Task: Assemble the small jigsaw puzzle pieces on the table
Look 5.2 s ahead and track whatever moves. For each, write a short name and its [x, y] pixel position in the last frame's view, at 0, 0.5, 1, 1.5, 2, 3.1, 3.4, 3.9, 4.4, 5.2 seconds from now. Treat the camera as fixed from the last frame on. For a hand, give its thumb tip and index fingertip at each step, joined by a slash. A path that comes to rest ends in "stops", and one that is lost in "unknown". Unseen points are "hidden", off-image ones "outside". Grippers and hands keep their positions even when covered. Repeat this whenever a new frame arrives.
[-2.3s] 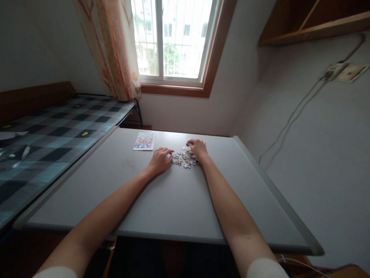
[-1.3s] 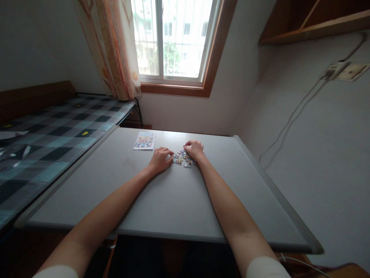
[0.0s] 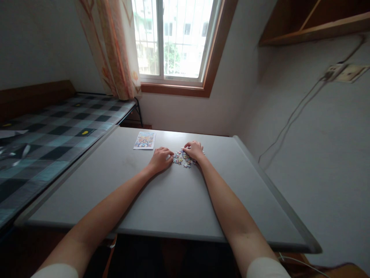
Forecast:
pile of small jigsaw pieces: [183, 158] [183, 158] [183, 158] [183, 158] [189, 159] [203, 155] [203, 154] [188, 150] [183, 148] [188, 148]
left hand: [173, 156]/[174, 157] [173, 157]/[174, 157] [172, 156]/[174, 157] [173, 157]/[174, 157] [178, 164]/[180, 157] [202, 159]/[201, 148] [199, 154]/[200, 143] [176, 148]/[177, 140] [176, 148]/[177, 140] [164, 149]/[160, 142]
right hand: [183, 149]/[185, 148] [181, 148]/[185, 148] [182, 140]/[184, 144] [204, 148]/[204, 148] [195, 155]/[196, 154] [206, 149]/[206, 148] [203, 152]/[207, 146] [182, 153]/[192, 142] [179, 148]/[184, 140] [185, 157]/[197, 148]

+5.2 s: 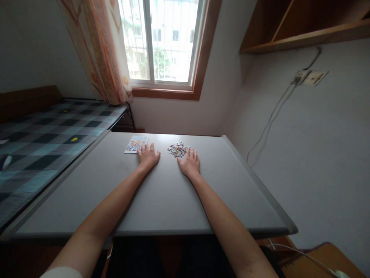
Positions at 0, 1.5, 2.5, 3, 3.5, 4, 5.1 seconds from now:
left hand: [158, 151]/[153, 144] [173, 162]/[176, 156] [170, 157]/[173, 151] [172, 157]/[171, 156] [171, 156]/[170, 156] stops
right hand: [178, 158]/[189, 148] [188, 152]/[187, 148] [175, 154]/[174, 152] [175, 155]/[172, 152] stops

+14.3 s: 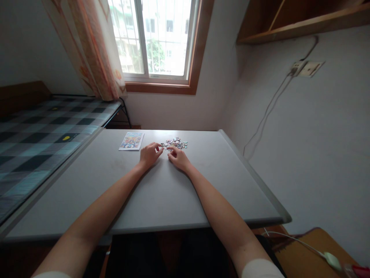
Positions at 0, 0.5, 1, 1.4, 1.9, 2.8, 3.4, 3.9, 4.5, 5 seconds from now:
small jigsaw piece: [162, 146] [162, 145] [162, 145] [157, 145] [149, 144] [147, 145] hidden hidden hidden hidden
left hand: [163, 148]/[162, 148] [163, 148]/[162, 148] [163, 148]/[162, 148] [158, 147]/[157, 147] [149, 145]/[147, 145] [148, 146]/[148, 146] [154, 148]/[151, 142] [154, 147]/[148, 140] stops

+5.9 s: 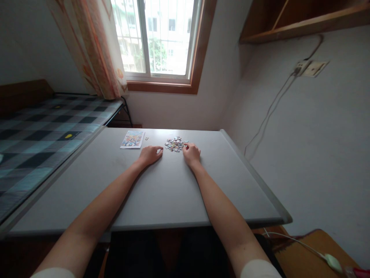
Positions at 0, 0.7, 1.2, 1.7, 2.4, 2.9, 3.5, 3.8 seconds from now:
small jigsaw piece: [186, 146] [188, 147] [187, 147] [169, 151] stops
left hand: [162, 151]/[163, 149] [162, 151]/[163, 149] [163, 151]/[163, 149] [170, 154]/[171, 149] [168, 152]/[167, 150] stops
right hand: [185, 148]/[183, 145] [187, 149]/[186, 147] [186, 149]/[187, 149] [169, 151]/[169, 151] stops

